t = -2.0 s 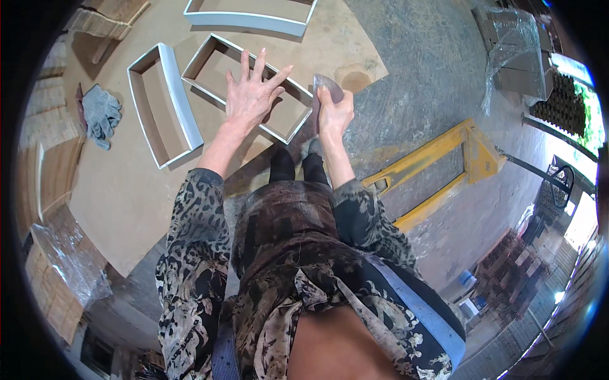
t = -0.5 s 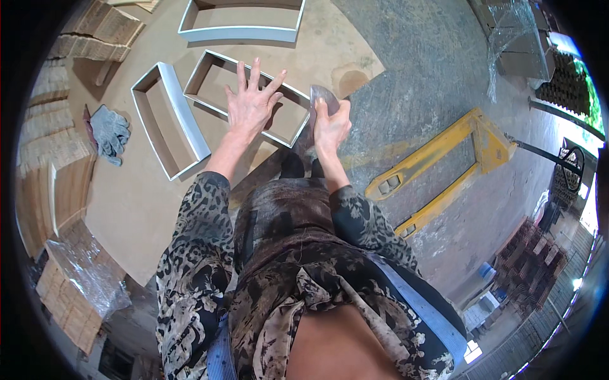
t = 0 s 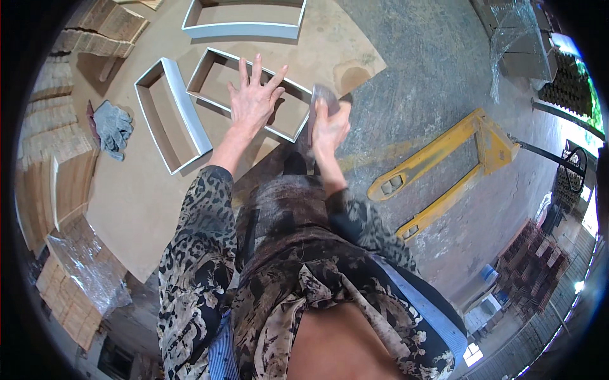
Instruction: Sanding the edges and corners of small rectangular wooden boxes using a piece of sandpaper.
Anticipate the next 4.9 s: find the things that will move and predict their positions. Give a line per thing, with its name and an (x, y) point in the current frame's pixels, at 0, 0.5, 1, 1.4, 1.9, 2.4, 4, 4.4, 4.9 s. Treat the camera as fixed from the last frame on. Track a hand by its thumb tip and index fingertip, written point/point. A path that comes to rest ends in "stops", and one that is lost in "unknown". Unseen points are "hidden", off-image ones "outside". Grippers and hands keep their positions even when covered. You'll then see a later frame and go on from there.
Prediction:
folded reddish-brown sandpaper: (322, 106) (324, 93) (314, 117) (358, 140) (362, 145) (342, 126) (313, 119) (308, 122) (308, 121)
left hand: (281, 91)/(286, 70) (279, 88)/(284, 67) (273, 91)/(279, 70) (294, 92)/(291, 82) (303, 97)/(298, 95) (328, 146)/(321, 134) (285, 108)/(293, 88) stops
right hand: (319, 101)/(332, 108) (322, 94)/(336, 100) (317, 111)/(327, 117) (358, 134)/(363, 139) (363, 138)/(367, 141) (359, 126)/(350, 118) (315, 106)/(321, 106) stops

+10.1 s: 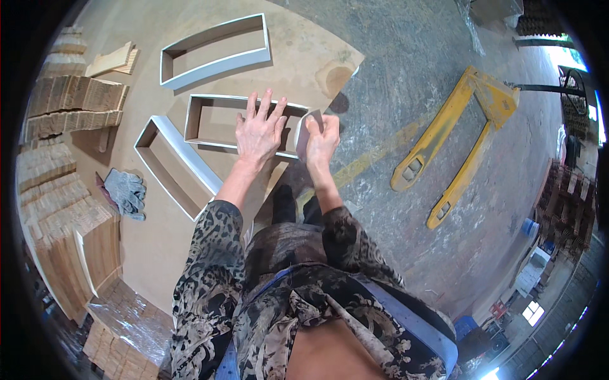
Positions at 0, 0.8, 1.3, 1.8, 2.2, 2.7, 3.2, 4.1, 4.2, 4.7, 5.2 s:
folded reddish-brown sandpaper: (307, 133) (305, 128) (308, 117) (356, 189) (360, 204) (367, 208) (360, 200) (334, 105) (332, 102) (355, 131) (371, 150)
white rectangular wooden box: (245, 124) (245, 124) (245, 123) (243, 122) (245, 121) (248, 121) (246, 123) (250, 122) (244, 125) (248, 112) (249, 112)
right hand: (309, 116)/(316, 118) (308, 114)/(315, 117) (309, 108)/(317, 110) (363, 176)/(366, 176) (367, 192)/(369, 191) (374, 196)/(375, 196) (364, 188)/(366, 186) (329, 91)/(339, 88) (330, 89)/(340, 86) (355, 111)/(362, 109) (377, 131)/(377, 131)

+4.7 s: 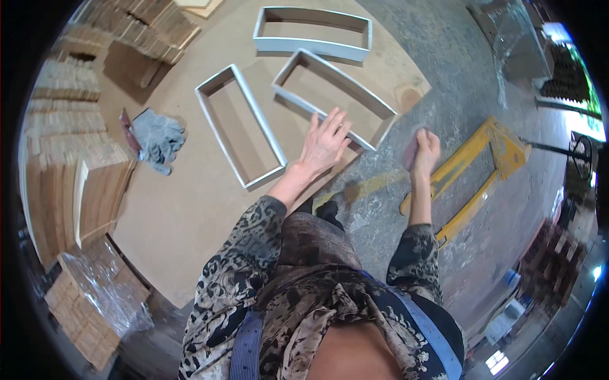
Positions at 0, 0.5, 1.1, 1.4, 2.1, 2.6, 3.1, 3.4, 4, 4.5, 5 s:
folded reddish-brown sandpaper: (413, 148) (420, 168) (427, 162) (426, 160) (382, 175) (369, 179) (366, 179) (361, 182) (360, 182) (367, 188) (370, 184)
white rectangular wooden box: (241, 126) (241, 126) (241, 126) (241, 126) (246, 125) (248, 122) (245, 126) (245, 126) (245, 127) (244, 123) (235, 178)
left hand: (344, 144)/(346, 125) (223, 167)/(218, 163) (240, 182)/(237, 177) (237, 177)/(230, 167) (280, 183)/(288, 163) (280, 182)/(286, 163) (236, 184)/(234, 173) (246, 181)/(243, 173) (248, 182)/(248, 169) (235, 158)/(241, 151) (276, 173)/(275, 160)
right hand: (420, 132)/(423, 132) (431, 154)/(429, 154) (434, 145)/(434, 146) (433, 143)/(433, 144) (389, 157)/(390, 157) (375, 160)/(376, 160) (373, 162)/(375, 162) (368, 164)/(370, 164) (367, 166)/(368, 166) (375, 171)/(376, 170) (377, 168)/(378, 166)

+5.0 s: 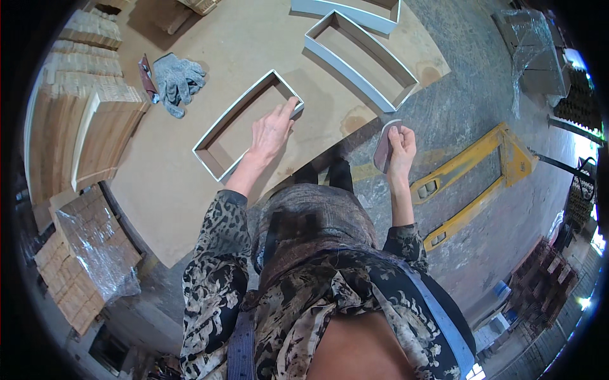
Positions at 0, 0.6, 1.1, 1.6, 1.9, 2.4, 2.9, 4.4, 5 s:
folded reddish-brown sandpaper: (384, 145) (385, 144) (384, 147) (372, 138) (350, 129) (290, 86) (285, 86) (277, 77) (285, 83)
left hand: (291, 124)/(292, 110) (292, 123)/(302, 105) (286, 91)/(271, 73) (292, 85)/(279, 71) (271, 90)/(263, 77) (258, 106)/(242, 91) (259, 108)/(245, 96) stops
right hand: (393, 129)/(394, 129) (393, 127)/(393, 127) (393, 130)/(393, 130) (374, 119)/(377, 119) (348, 108)/(352, 106) (280, 75)/(290, 71) (274, 76)/(283, 74) (269, 69)/(279, 65) (272, 71)/(283, 67)

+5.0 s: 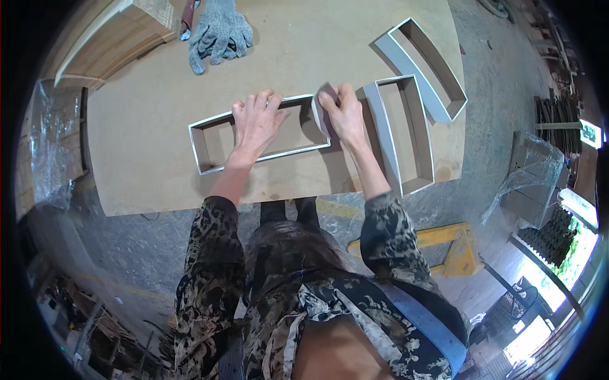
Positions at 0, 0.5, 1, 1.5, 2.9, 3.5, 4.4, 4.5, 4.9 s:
folded reddish-brown sandpaper: (324, 111) (354, 143) (360, 182) (339, 166) (355, 230) (356, 254) (382, 246) (386, 244) (394, 239)
white rectangular wooden box: (400, 134) (400, 134) (400, 134) (400, 134) (400, 134) (402, 132) (379, 131) stops
white rectangular wooden box: (259, 133) (261, 131) (260, 132) (261, 133) (256, 116) (252, 109) stops
left hand: (284, 115)/(280, 98) (283, 113)/(280, 96) (305, 113)/(320, 95) (304, 158)/(325, 145) (258, 146)/(269, 136) (393, 190)/(395, 185) (367, 188)/(390, 184) stops
right hand: (321, 92)/(331, 94) (353, 125)/(357, 125) (363, 163)/(363, 164) (345, 147)/(344, 150) (369, 221)/(369, 221) (371, 248)/(369, 247) (395, 238)/(392, 236) (399, 236)/(395, 235) (405, 230)/(402, 229)

